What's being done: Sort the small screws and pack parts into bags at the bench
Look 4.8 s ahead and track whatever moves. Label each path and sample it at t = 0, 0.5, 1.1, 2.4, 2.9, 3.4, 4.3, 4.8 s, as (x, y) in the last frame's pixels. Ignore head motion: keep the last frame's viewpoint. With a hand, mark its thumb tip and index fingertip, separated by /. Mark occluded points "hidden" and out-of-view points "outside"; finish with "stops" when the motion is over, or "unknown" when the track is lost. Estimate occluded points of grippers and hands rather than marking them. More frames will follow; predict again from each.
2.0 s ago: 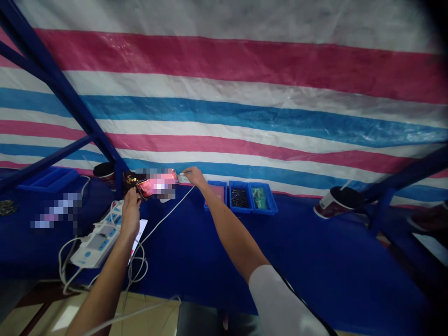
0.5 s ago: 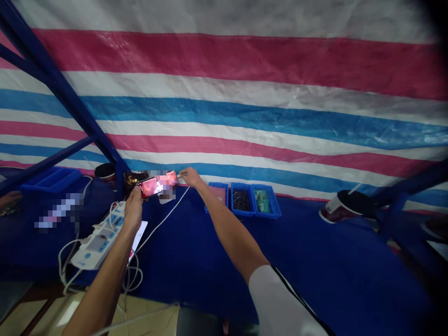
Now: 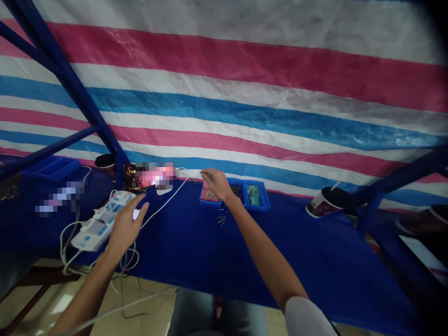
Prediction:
right hand: (202, 175)/(197, 174) (211, 234)/(204, 236) (236, 252)/(230, 255) (238, 279)/(232, 285) (243, 265)/(238, 268) (234, 195)/(233, 196) (232, 214)/(229, 214) (231, 217)/(225, 215)

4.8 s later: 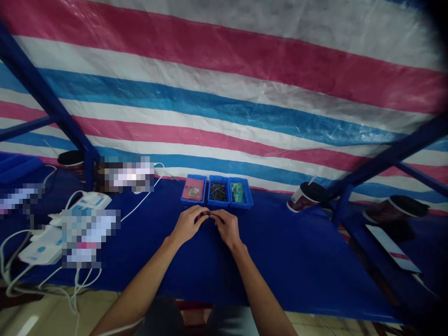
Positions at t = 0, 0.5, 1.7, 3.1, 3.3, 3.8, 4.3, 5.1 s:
left hand: (207, 216)/(210, 213) (207, 215)/(208, 218) (205, 214)/(206, 219) (207, 215)/(207, 219) (207, 215)/(207, 220) (204, 213)/(205, 218) (204, 213)/(204, 217) (198, 207)/(200, 210)
right hand: (213, 215)/(208, 213) (213, 216)/(207, 214) (210, 217)/(208, 215) (210, 217)/(209, 217) (212, 216)/(209, 218) (222, 207)/(223, 219) (223, 196)/(222, 195) (207, 224)/(203, 226)

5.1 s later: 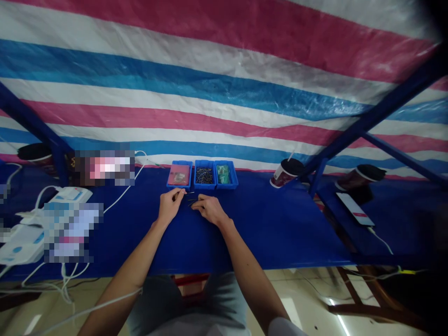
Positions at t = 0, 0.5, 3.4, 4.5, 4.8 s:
left hand: (184, 192)/(186, 194) (194, 201)/(196, 198) (191, 199)/(193, 200) (194, 201)/(195, 203) (194, 202)/(195, 203)
right hand: (194, 207)/(191, 209) (198, 195)/(198, 197) unknown

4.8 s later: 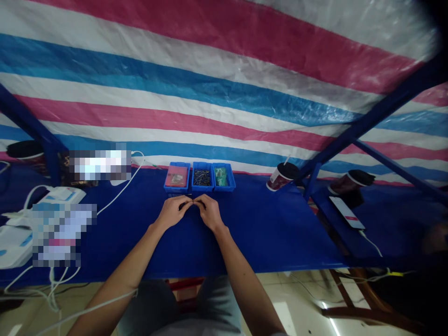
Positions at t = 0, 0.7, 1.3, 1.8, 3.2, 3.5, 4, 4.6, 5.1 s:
left hand: (192, 203)/(193, 205) (191, 202)/(194, 205) (191, 202)/(194, 204) (192, 202)/(195, 204) (181, 198)/(182, 196) (182, 199)/(184, 196) (189, 201)/(192, 199) (190, 202)/(189, 207) (190, 202)/(190, 208)
right hand: (196, 201)/(192, 203) (195, 201)/(194, 204) (197, 201)/(193, 203) (197, 199)/(198, 208) (195, 195)/(192, 193) (192, 196)/(189, 194) (195, 200)/(191, 199) (196, 202)/(190, 202) (196, 202)/(192, 204)

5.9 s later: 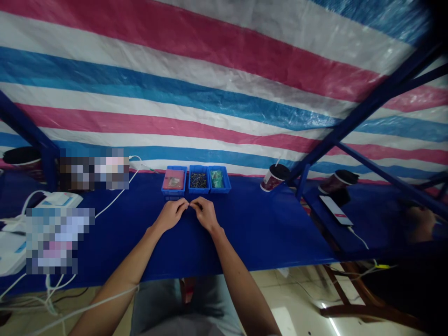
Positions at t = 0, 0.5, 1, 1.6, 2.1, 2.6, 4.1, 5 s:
left hand: (187, 204)/(187, 210) (187, 203)/(187, 208) (186, 203)/(187, 208) (187, 203)/(187, 208) (187, 203)/(187, 207) (187, 204)/(189, 207) (181, 198)/(182, 197) (182, 197)/(185, 197)
right hand: (191, 204)/(189, 207) (191, 203)/(189, 206) (191, 203)/(189, 206) (191, 203)/(190, 202) (192, 202)/(191, 205) (194, 200)/(193, 207) (187, 201)/(185, 201) (189, 194)/(189, 195)

